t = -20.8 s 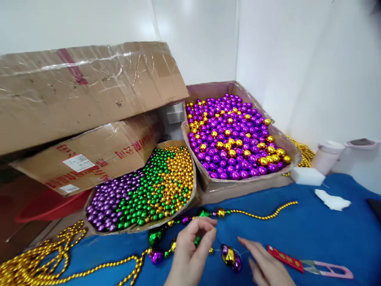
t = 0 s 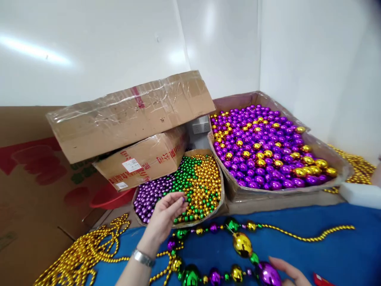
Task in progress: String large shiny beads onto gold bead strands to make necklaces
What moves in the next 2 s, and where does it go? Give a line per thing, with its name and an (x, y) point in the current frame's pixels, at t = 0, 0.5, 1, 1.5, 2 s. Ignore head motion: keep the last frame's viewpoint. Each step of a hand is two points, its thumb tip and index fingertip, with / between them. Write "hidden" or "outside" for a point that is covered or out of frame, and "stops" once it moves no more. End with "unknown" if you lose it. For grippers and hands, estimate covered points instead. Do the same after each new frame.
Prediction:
gold strand necklace with large purple, green and gold beads: hidden (236, 257) (232, 258) (230, 253) (227, 255)
small light purple bead: (185, 199) (219, 221) (237, 230) hidden hidden
left hand: (182, 200)/(184, 196) (217, 218)/(220, 215) (239, 231)/(237, 225) (289, 249)/(297, 254) (287, 243)/(279, 222)

